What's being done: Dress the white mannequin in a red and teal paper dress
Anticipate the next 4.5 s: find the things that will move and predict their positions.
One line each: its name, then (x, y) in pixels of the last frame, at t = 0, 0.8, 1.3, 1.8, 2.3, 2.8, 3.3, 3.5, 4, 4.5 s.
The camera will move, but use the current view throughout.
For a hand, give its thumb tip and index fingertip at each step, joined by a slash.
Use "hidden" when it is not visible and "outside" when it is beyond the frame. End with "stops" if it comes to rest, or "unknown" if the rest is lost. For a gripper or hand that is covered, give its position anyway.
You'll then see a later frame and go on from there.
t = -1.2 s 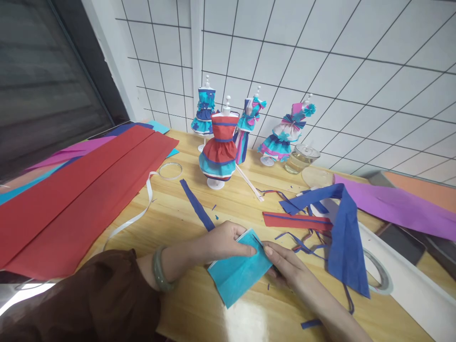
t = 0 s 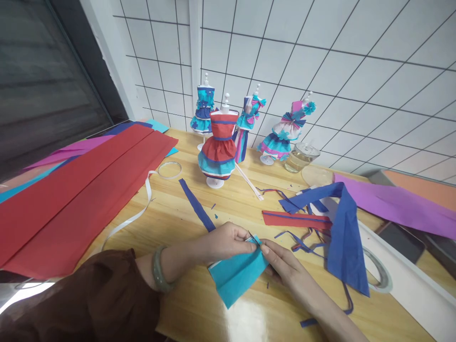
folded teal paper piece: (238, 272) (242, 275) (242, 275) (242, 278) (244, 273) (233, 233) (238, 235) stops
yellow and black thread snips: (270, 264) (270, 260) (270, 260) (270, 260) (278, 255) (283, 256) (272, 274) (273, 276) (271, 278) (275, 274)
left hand: (263, 248)/(255, 255) (259, 244)/(242, 251) (258, 244)/(242, 251) (258, 244)/(242, 251) (259, 238)/(240, 247) (230, 211)/(234, 192) (262, 248)/(258, 245) (259, 249)/(256, 247) (255, 257)/(252, 252) (253, 234)/(257, 231)
right hand: (258, 245)/(261, 263) (260, 244)/(266, 267) (261, 245)/(267, 267) (261, 245)/(266, 266) (269, 236)/(263, 250) (279, 230)/(263, 239) (261, 245)/(247, 260) (261, 246)/(247, 262) (259, 252)/(247, 269) (264, 245)/(250, 265)

